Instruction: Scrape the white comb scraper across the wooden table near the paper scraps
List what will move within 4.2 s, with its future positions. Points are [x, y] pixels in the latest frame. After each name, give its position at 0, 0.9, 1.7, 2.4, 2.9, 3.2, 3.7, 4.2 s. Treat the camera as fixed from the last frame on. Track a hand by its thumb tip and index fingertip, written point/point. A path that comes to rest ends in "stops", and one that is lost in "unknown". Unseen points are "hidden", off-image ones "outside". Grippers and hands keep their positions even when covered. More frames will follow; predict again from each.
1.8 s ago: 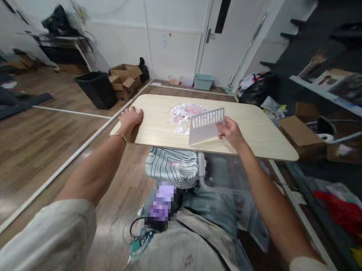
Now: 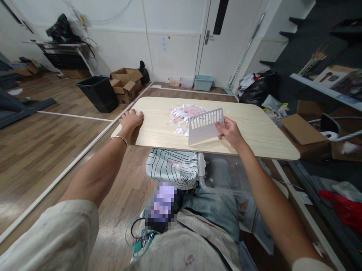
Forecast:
white comb scraper: [205, 126] [206, 125] [211, 119] stops
right hand: [213, 123]/[216, 122] [214, 122]/[216, 122] [219, 119]/[221, 118] stops

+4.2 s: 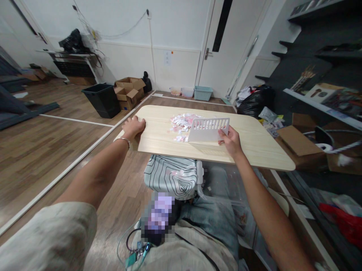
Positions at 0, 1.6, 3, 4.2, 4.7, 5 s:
white comb scraper: [209, 129] [215, 134] [224, 135] [223, 140] stops
right hand: [216, 130]/[219, 129] [225, 136]/[225, 132] [234, 137]/[237, 137] [231, 141]/[231, 138] stops

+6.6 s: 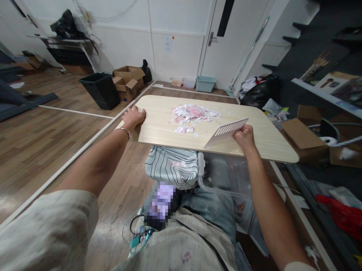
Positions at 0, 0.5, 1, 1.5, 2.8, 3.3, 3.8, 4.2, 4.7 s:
white comb scraper: [226, 132] [227, 137] [230, 133] [223, 126] [228, 133] [230, 134] [233, 133] [224, 130] [228, 136]
small white paper scrap: [196, 135] [196, 135] [196, 135] [196, 135] [196, 135] [196, 135] [196, 135] [196, 135] [206, 145]

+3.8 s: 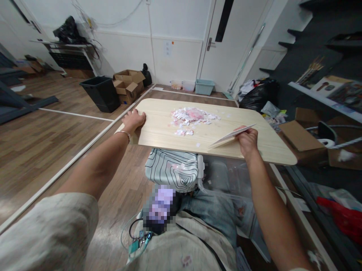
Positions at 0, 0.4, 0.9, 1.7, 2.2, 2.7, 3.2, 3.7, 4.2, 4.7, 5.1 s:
white comb scraper: [232, 135] [223, 133] [227, 139] [234, 137] [231, 137] [231, 138] [230, 140] [229, 138] [226, 134] [226, 134] [220, 133]
small white paper scrap: [197, 145] [197, 145] [205, 147] [208, 147] [210, 156] hidden hidden hidden hidden hidden hidden

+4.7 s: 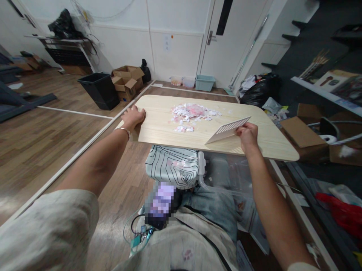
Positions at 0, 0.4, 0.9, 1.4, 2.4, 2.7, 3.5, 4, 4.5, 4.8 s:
white comb scraper: [227, 130] [221, 129] [217, 127] [215, 124] [222, 119] [215, 126] [213, 127] [210, 131] [229, 118] [232, 119]
left hand: [143, 109]/[135, 108] [144, 109]/[136, 108] [144, 109]/[136, 108] [144, 110]/[136, 108] [144, 110]/[136, 108] [143, 110]/[136, 109] [144, 109]/[136, 109] [143, 109]/[136, 109] [137, 133]/[139, 129] [154, 202]/[153, 191]
right hand: [237, 130]/[236, 129] [231, 132]/[231, 128] [227, 131]/[229, 123] [225, 128]/[228, 122] [233, 120]/[236, 120] [227, 125]/[229, 124] [226, 126]/[227, 125] [223, 130]/[224, 129] [239, 119]/[242, 119] [245, 118]/[247, 121]

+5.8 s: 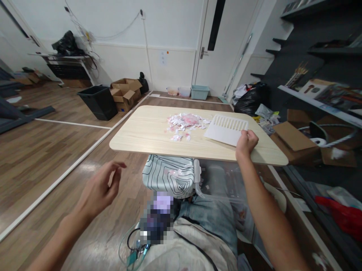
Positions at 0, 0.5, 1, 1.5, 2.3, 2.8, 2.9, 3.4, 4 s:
white comb scraper: [226, 129] [224, 132] [223, 133] [223, 131] [214, 131] stops
left hand: [122, 173]/[126, 167] [129, 126]/[130, 125] [144, 127]/[140, 125] [144, 126]/[140, 124] [144, 126]/[140, 124] [144, 126]/[140, 125] [144, 127]/[142, 127] [140, 208]/[142, 207] [147, 198]/[147, 209]
right hand: [242, 130]/[243, 135] [242, 130]/[241, 136] [240, 131]/[240, 135] [239, 130]/[241, 135] [227, 129]/[228, 133] [229, 127]/[233, 133] [228, 128]/[231, 133] stops

